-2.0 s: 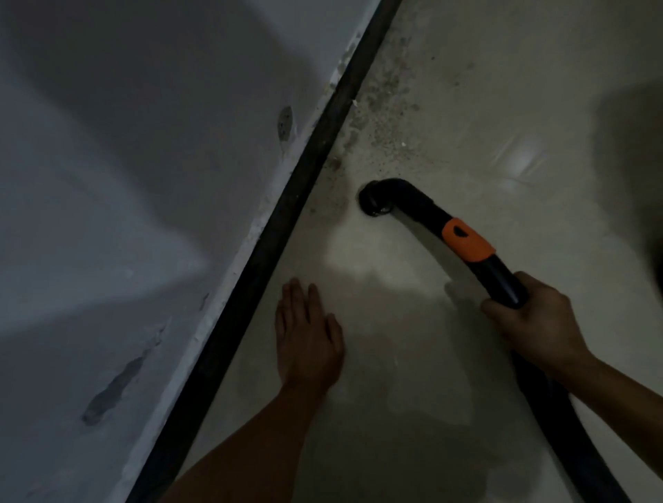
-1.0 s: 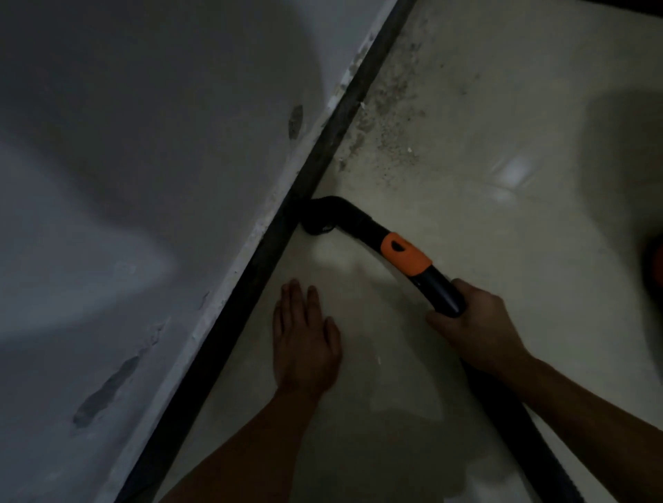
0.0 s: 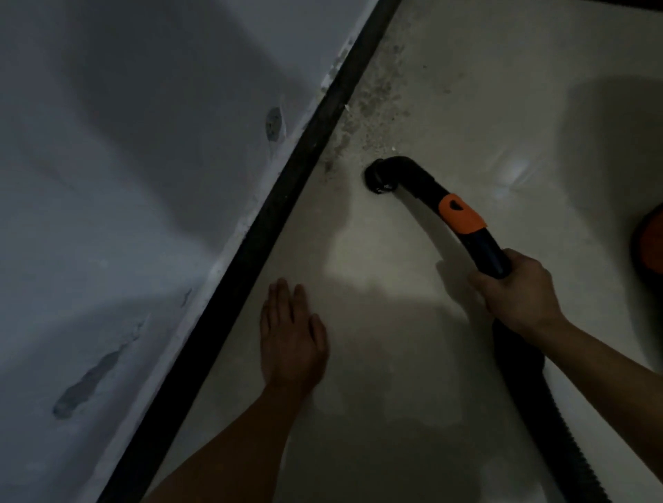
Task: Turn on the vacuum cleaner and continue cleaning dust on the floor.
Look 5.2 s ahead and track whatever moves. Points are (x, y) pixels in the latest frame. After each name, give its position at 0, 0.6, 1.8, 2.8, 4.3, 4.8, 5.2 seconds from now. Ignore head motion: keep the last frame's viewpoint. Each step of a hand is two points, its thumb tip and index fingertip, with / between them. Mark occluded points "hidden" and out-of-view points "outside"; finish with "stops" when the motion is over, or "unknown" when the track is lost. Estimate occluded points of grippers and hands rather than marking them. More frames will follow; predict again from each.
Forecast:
black vacuum hose with orange-trimmed handle and brush nozzle: (461, 215) (405, 173) (490, 194) (422, 122) (586, 196) (490, 151) (474, 105)
left hand: (310, 320)/(295, 292) (313, 321)/(300, 296) (328, 321)/(315, 294) (340, 277)/(316, 250) (340, 276)/(320, 258) (362, 201)/(344, 183) (362, 205)/(344, 188)
right hand: (471, 276)/(483, 273) (419, 226)/(426, 221) (493, 249)/(505, 244) (432, 171)/(442, 168) (588, 256)/(604, 252) (509, 201)/(519, 197) (486, 155)/(496, 152)

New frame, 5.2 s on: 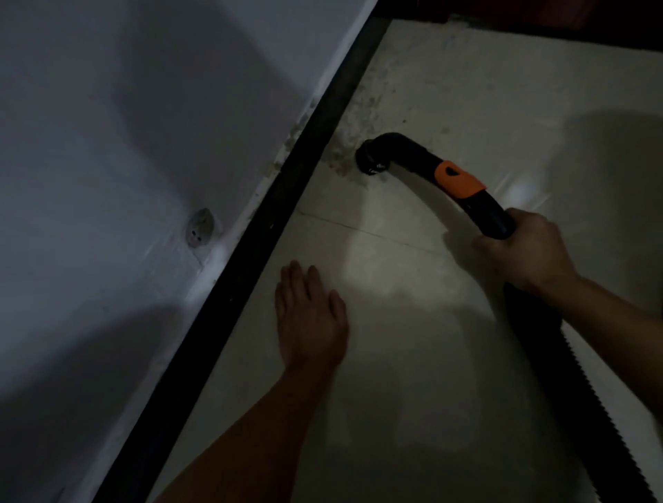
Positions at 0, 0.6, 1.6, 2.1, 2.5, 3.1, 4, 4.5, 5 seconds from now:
black vacuum hose with orange-trimmed handle and brush nozzle: (459, 180) (436, 168) (569, 199) (547, 160) (481, 150) (454, 141) (438, 169) (517, 235) (552, 146)
left hand: (330, 296)/(309, 273) (326, 297)/(307, 274) (327, 299)/(308, 276) (336, 254)/(317, 232) (337, 250)/(316, 233) (337, 249)/(317, 231) (335, 252)/(316, 232) (335, 254)/(312, 232) (363, 216)/(347, 210)
right hand: (476, 239)/(488, 236) (450, 220)/(465, 216) (567, 264)/(579, 262) (552, 219)/(564, 218) (497, 203)/(504, 199) (471, 193)/(482, 186) (451, 219)/(467, 216) (533, 299)/(548, 297) (539, 203)/(546, 208)

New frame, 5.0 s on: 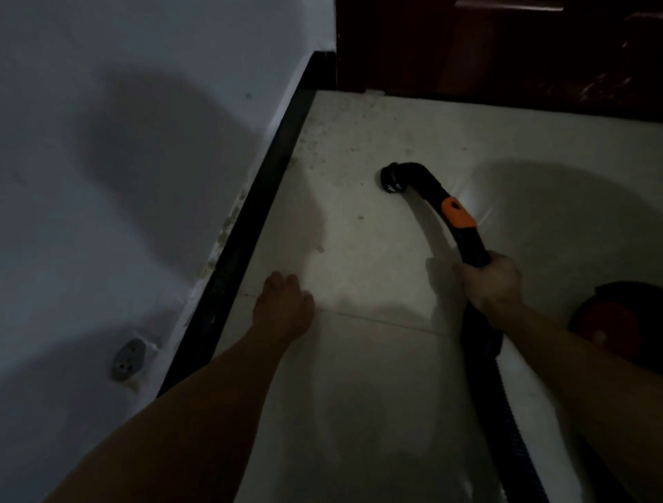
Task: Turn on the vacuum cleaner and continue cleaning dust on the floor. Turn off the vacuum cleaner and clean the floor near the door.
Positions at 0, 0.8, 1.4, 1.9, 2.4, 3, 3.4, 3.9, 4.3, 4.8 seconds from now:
black vacuum hose with orange-trimmed handle and brush nozzle: (459, 215) (404, 179) (355, 159) (461, 198) (486, 172) (426, 197) (430, 238) outside hidden hidden
gray and steel canister vacuum cleaner: (624, 327) (624, 327) (624, 327) (624, 327) (624, 327) (624, 327) (624, 327) (624, 327) hidden outside
left hand: (305, 292)/(291, 285) (304, 259)/(282, 245) (304, 259)/(282, 243) (302, 260)/(281, 245) (316, 247)/(298, 233) (314, 245)/(297, 232) (355, 206)/(361, 239) outside unknown
right hand: (456, 265)/(464, 266) (417, 222)/(427, 215) (370, 198)/(380, 190) (475, 243)/(490, 237) (490, 220)/(498, 224) (448, 240)/(460, 235) (472, 292)/(479, 274) unknown

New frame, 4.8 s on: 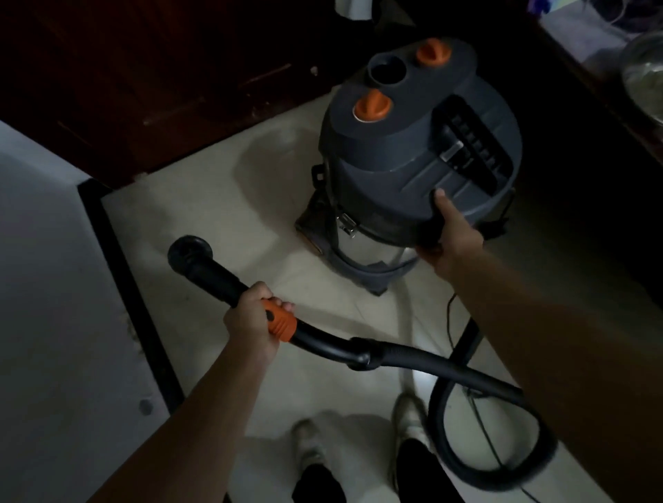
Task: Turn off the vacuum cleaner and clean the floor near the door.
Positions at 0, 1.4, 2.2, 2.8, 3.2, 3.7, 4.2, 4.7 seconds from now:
black vacuum hose with orange-trimmed handle and brush nozzle: (280, 322) (244, 445) (181, 436) (158, 473) (171, 350) (154, 287) (200, 231) (185, 210)
gray and steel canister vacuum cleaner: (409, 166) (396, 156) (396, 156) (396, 156) (396, 156) (396, 156) (396, 156) hidden
left hand: (275, 296)/(269, 298) (266, 445)/(258, 433) (98, 439)/(156, 442) (168, 433)/(138, 408) (181, 347)/(177, 329) (140, 351)/(132, 341) (195, 279)/(185, 272) (198, 246)/(189, 248)
right hand: (433, 187)/(438, 219) outside outside/(347, 463) (254, 431)/(262, 419) (195, 275)/(207, 290) (146, 212)/(150, 215) (193, 222)/(190, 219) (173, 217)/(180, 218)

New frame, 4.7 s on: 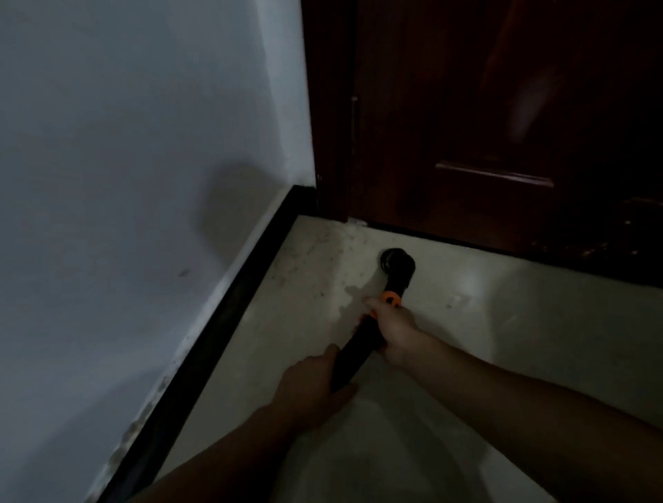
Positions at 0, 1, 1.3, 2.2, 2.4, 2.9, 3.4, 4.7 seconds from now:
black vacuum hose with orange-trimmed handle and brush nozzle: (386, 305) (325, 246) (317, 259) (385, 258) (380, 269) (403, 321) (387, 314) (334, 351)
left hand: (356, 382)/(340, 367) (261, 402)/(265, 373) (261, 400)/(264, 375) (260, 396)/(260, 378) (259, 393)/(257, 381) (270, 393)/(264, 359) (270, 395)/(265, 358) (254, 416)/(251, 376)
right hand: (360, 300)/(365, 308) (311, 254)/(316, 257) (305, 268)/(308, 270) (366, 263)/(373, 269) (366, 276)/(371, 278) (383, 322)/(390, 327) (370, 313)/(377, 320) (309, 352)/(322, 354)

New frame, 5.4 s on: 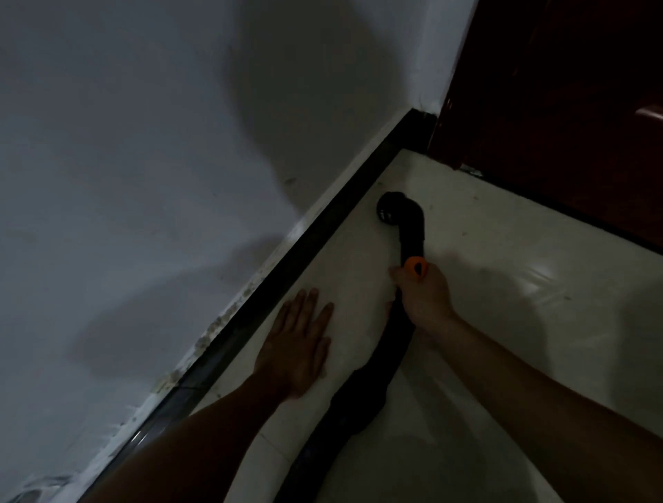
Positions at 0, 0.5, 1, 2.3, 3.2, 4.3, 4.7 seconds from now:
black vacuum hose with orange-trimmed handle and brush nozzle: (415, 270) (459, 284) (429, 229) (467, 398) (469, 213) (586, 413) (482, 444)
left hand: (327, 336)/(326, 304) (326, 335)/(326, 303) (325, 337)/(326, 305) (354, 329)/(346, 294) (348, 328)/(343, 303) (344, 421)/(340, 395) outside
right hand: (392, 264)/(403, 274) (434, 280)/(439, 289) (409, 225)/(420, 234) (435, 382)/(451, 393) (453, 207)/(459, 216) (556, 390)/(571, 413) (436, 418)/(437, 439)

